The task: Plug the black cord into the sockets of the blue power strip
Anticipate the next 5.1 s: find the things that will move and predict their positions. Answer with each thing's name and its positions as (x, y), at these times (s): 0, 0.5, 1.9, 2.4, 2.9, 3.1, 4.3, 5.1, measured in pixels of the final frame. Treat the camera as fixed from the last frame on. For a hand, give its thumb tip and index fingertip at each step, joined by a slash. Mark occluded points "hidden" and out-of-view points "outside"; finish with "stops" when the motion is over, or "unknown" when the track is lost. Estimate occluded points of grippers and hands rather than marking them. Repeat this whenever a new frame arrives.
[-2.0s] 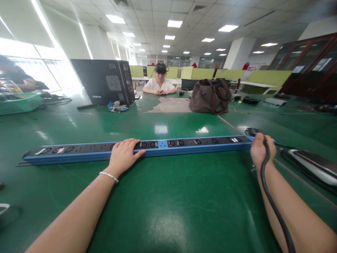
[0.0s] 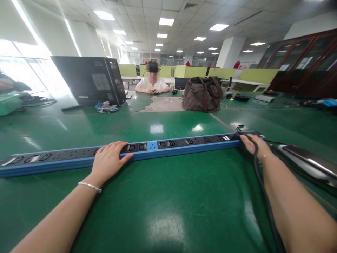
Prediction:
black power cord with plug: (260, 181) (258, 178) (256, 179) (271, 180) (266, 181) (266, 181) (268, 181) (266, 183)
right hand: (240, 137)/(240, 140) (252, 135)/(251, 136) (241, 136)/(245, 138) (261, 133)/(262, 135) (251, 134)/(252, 135) (251, 134)/(253, 135) (246, 135)/(251, 138) (249, 137)/(252, 140)

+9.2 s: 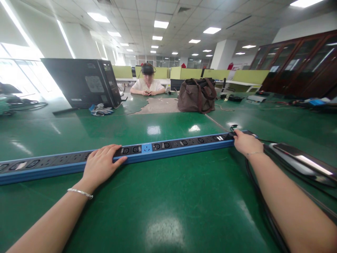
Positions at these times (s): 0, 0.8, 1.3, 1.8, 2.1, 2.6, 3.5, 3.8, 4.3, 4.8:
black power cord with plug: hidden (251, 181) (254, 175) (234, 180) (233, 182) (231, 183) (229, 182) (230, 183) (235, 180) (214, 185)

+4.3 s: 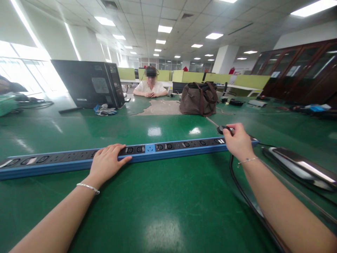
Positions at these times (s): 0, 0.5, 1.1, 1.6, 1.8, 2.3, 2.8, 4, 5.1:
black power cord with plug: (235, 181) (215, 186) (196, 189) (196, 187) (196, 187) (193, 188) (191, 189) (191, 188) (180, 191)
right hand: (224, 131)/(226, 127) (206, 140)/(204, 137) (183, 141)/(182, 140) (182, 141)/(181, 139) (182, 141)/(181, 140) (179, 144)/(178, 142) (179, 144)/(178, 142) (178, 144)/(178, 141) (172, 137)/(172, 135)

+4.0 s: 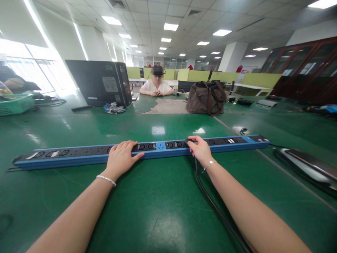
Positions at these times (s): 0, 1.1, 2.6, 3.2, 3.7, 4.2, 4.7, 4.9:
black power cord with plug: (201, 186) (192, 187) (171, 189) (170, 187) (177, 179) (198, 179) (200, 183) (200, 184)
right hand: (188, 142)/(188, 139) (184, 136)/(184, 133) (159, 146)/(159, 143) (159, 146)/(160, 143) (170, 126)/(171, 120) (190, 133)/(189, 129) (192, 138)/(190, 137) (190, 139)/(189, 138)

